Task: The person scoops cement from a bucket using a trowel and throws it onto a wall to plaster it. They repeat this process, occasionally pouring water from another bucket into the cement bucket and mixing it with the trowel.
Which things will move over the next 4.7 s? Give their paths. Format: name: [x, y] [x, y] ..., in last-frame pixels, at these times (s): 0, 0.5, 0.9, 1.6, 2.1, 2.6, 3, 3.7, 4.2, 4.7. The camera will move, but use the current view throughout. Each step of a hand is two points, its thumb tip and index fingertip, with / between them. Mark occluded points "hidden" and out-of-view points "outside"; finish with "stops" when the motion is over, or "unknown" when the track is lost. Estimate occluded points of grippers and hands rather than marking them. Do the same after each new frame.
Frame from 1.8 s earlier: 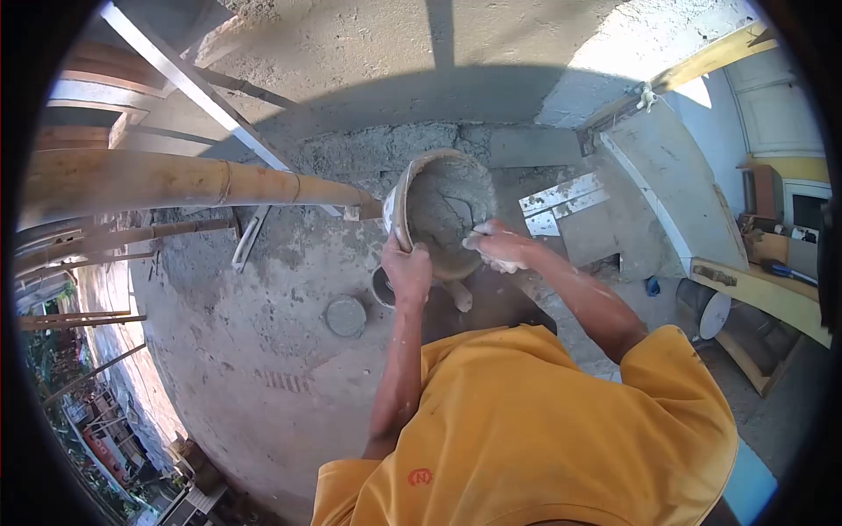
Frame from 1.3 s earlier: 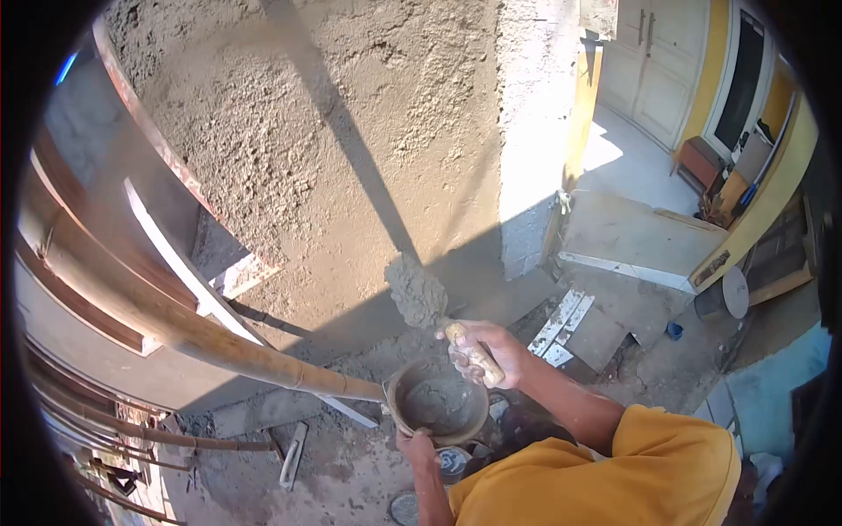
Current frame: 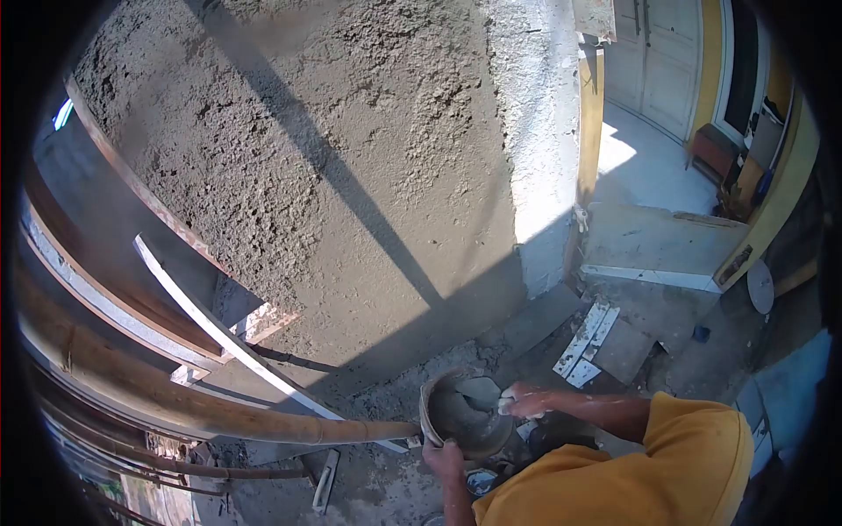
cement-stained white bucket: [467, 413] [456, 407] [449, 451] [452, 452] [446, 450] [450, 438] [459, 449] [468, 464] [492, 427] [523, 407]
pointed trowel with wooden handle: [491, 397] [479, 384] [640, 132] [476, 192] [434, 19] outside [592, 145] [479, 447] [518, 403] [537, 403]
left hand: [453, 440]/[442, 423] [443, 440]/[432, 424] [436, 480]/[420, 464] [438, 486]/[420, 473] [445, 482]/[425, 471] [447, 471]/[428, 460] [448, 480]/[432, 466] [454, 485]/[446, 471] [486, 452]/[470, 439] [531, 438]/[512, 433]
right hand: [497, 417]/[504, 418] [495, 395]/[483, 395] [564, 173]/[600, 147] [451, 229]/[456, 229] outside/[410, 2] outside [489, 118]/[520, 121] [502, 463]/[503, 451] [532, 420]/[543, 409] [557, 404]/[565, 396]

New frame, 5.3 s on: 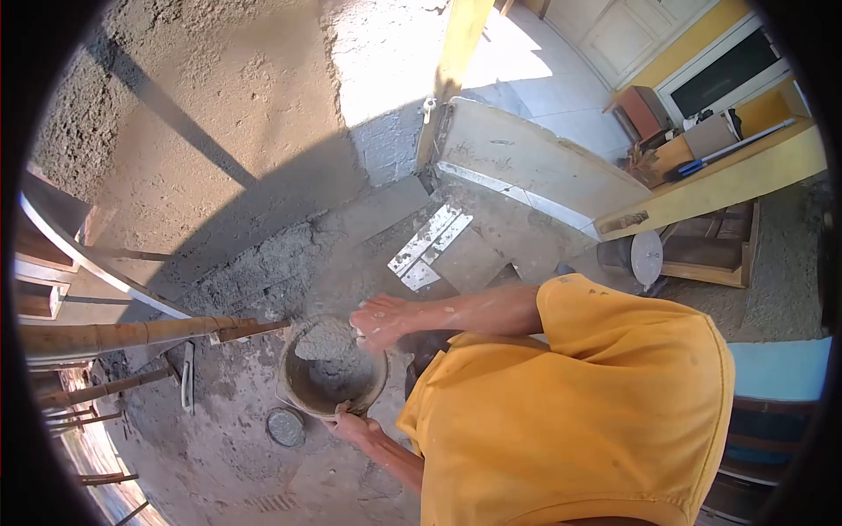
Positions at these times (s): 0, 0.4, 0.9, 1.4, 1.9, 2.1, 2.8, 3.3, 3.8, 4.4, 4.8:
cement-stained white bucket: [334, 370] [370, 424] [390, 433] [332, 313] [299, 241] [287, 248] [347, 385] [347, 398] [279, 319] [304, 352] [346, 409]
pointed trowel with wooden handle: [338, 337] [243, 267] [82, 219] [309, 226] [322, 238] [312, 252] [44, 292] [295, 338] [291, 280] [147, 310] [137, 87]
left hand: [348, 404]/[322, 398] [393, 450]/[374, 454] [410, 445]/[399, 458] [348, 340]/[332, 344] [311, 274]/[292, 271] [305, 284]/[286, 284] [374, 408]/[357, 417] [371, 424]/[354, 430] [298, 349]/[274, 344] [333, 382]/[313, 390] [367, 432]/[354, 441]
right hand: [366, 341]/[375, 327] [282, 271]/[276, 239] [101, 144]/[125, 152] [331, 194]/[323, 194] [348, 230]/[344, 223] [337, 235]/[333, 229] [57, 202]/[81, 196] [312, 318]/[312, 313] [314, 283]/[304, 274] [172, 275]/[174, 256] [149, 119]/[155, 138]

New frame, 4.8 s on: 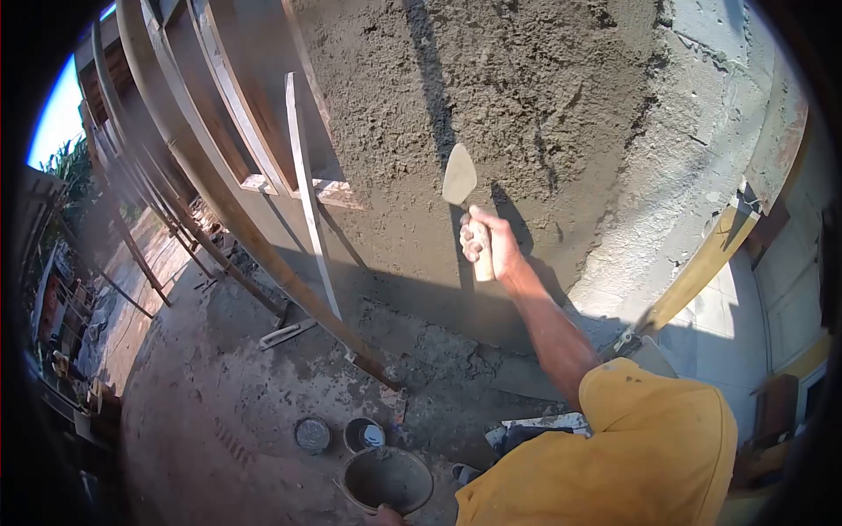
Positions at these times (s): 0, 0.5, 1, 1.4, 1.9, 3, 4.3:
cement-stained white bucket: [388, 481] [421, 429] [425, 407] [406, 439] [385, 489] [420, 467] [497, 401]
pointed trowel with wooden handle: [466, 200] [430, 424] [444, 420] [415, 381] [354, 253] [480, 321] [512, 411]
left hand: [384, 504]/[367, 500] [411, 459]/[396, 446] [412, 439]/[401, 425] [400, 469]/[389, 458] [386, 513]/[375, 509] [419, 491]/[400, 484] [481, 432]/[465, 409]
right hand: [462, 236]/[456, 249] [446, 432]/[442, 425] [465, 430]/[469, 415] [444, 392]/[454, 380] [401, 261]/[420, 248] [496, 308]/[493, 316] [523, 404]/[530, 401]

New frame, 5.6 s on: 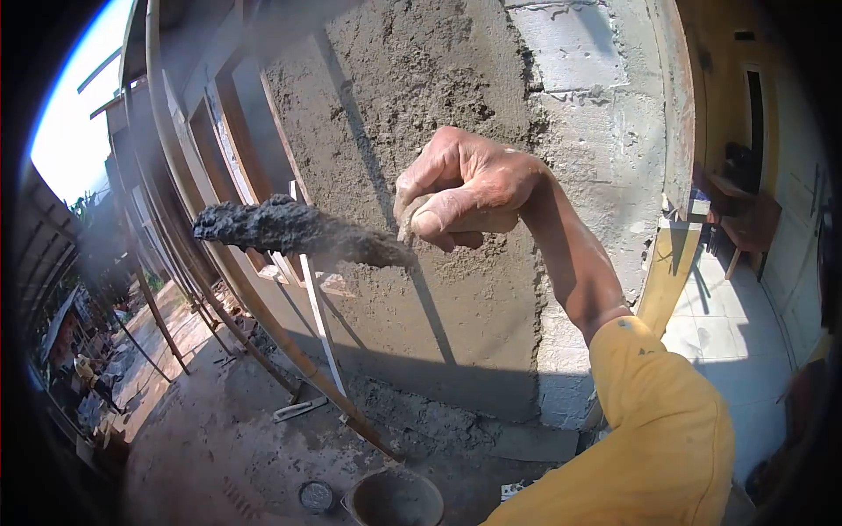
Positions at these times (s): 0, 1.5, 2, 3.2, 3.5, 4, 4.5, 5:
cement-stained white bucket: [396, 501] [464, 425] [448, 441] [464, 464] [520, 439] [548, 418] [528, 406] [484, 420]
pointed trowel with wooden handle: [349, 237] [462, 445] [457, 365] [491, 466] [520, 445] [551, 431] [542, 429] [484, 430]
left hand: [397, 515]/[378, 509] [443, 455]/[435, 439] [440, 469]/[425, 457] [451, 486]/[435, 472] [496, 455]/[498, 441] [523, 429]/[527, 413] [503, 428]/[502, 398] [466, 448]/[460, 435]
right hand: [419, 225]/[421, 232] [477, 450]/[485, 451] [481, 377]/[489, 362] [505, 472]/[505, 472] [525, 461]/[528, 459] [560, 442]/[563, 444] [549, 429]/[557, 430] [497, 440]/[505, 447]

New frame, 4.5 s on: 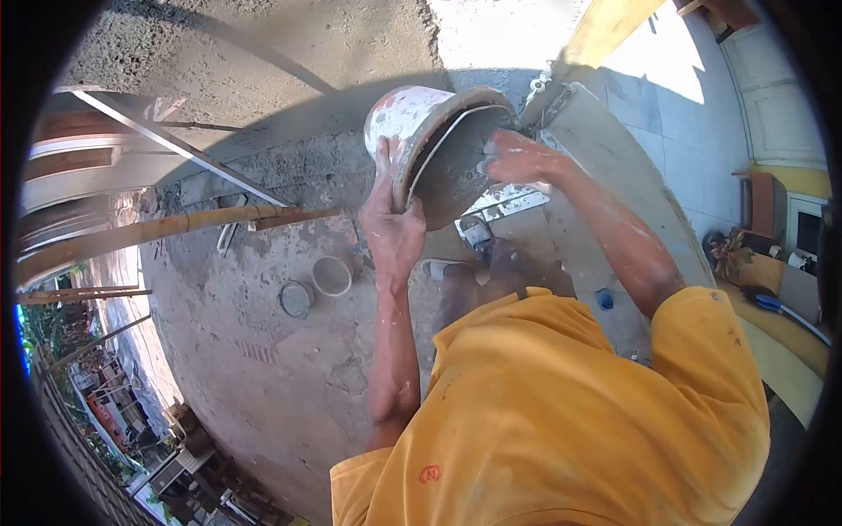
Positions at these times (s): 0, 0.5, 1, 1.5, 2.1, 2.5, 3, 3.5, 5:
cement-stained white bucket: [439, 151] [382, 179] [337, 246] [303, 296] [347, 259] [343, 228] [337, 225] [310, 235] [321, 328]
pointed trowel with wooden handle: [474, 171] [388, 196] hidden hidden [376, 240] [341, 194] [329, 197] [354, 216] hidden
left hand: [410, 197]/[391, 149] [375, 229]/[360, 212] [341, 279]/[321, 271] [323, 318]/[309, 320] [349, 296]/[334, 286] [328, 271]/[315, 251] [328, 272]/[310, 251] [320, 280]/[281, 256] [339, 333]/[329, 338]
right hand: [484, 172]/[496, 167] [411, 209]/[427, 212] unknown

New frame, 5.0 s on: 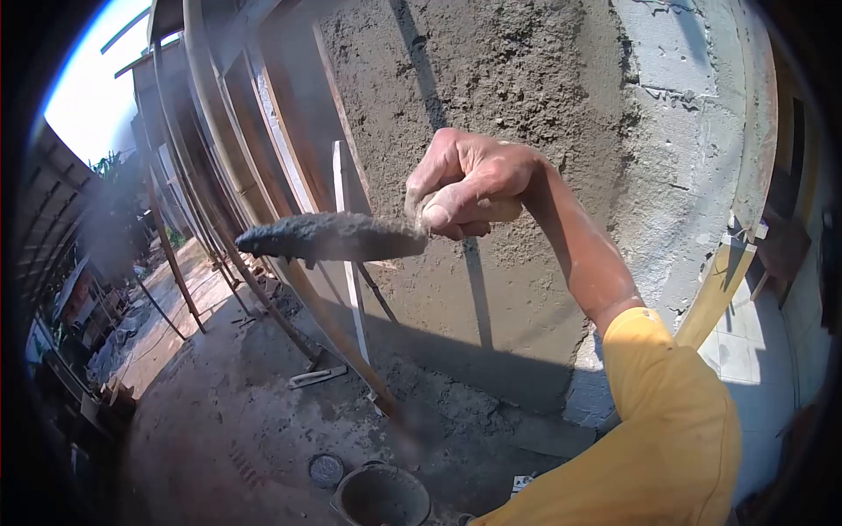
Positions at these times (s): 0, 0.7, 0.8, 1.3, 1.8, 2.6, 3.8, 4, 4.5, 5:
cement-stained white bucket: [382, 498] [402, 510] [406, 505] [444, 466] [446, 446] [448, 435] stops
pointed trowel with wooden handle: [368, 235] [606, 497] [604, 500] [514, 432] [500, 414] [493, 413] [482, 410] [476, 405] [469, 400] [455, 415]
left hand: [396, 511]/[379, 510] [396, 525]/[384, 522] [398, 521]/[388, 517] [437, 477]/[431, 476] [442, 455]/[438, 452] [442, 443]/[437, 440] [437, 446]/[433, 443] stops
right hand: [427, 194]/[428, 213] [599, 495]/[606, 500] [599, 504]/[605, 510] [519, 439]/[527, 438] [501, 419]/[509, 420] [492, 416]/[499, 414] [486, 417]/[492, 421] [475, 408]/[481, 409] [469, 405]/[475, 406] [467, 423]/[471, 422]

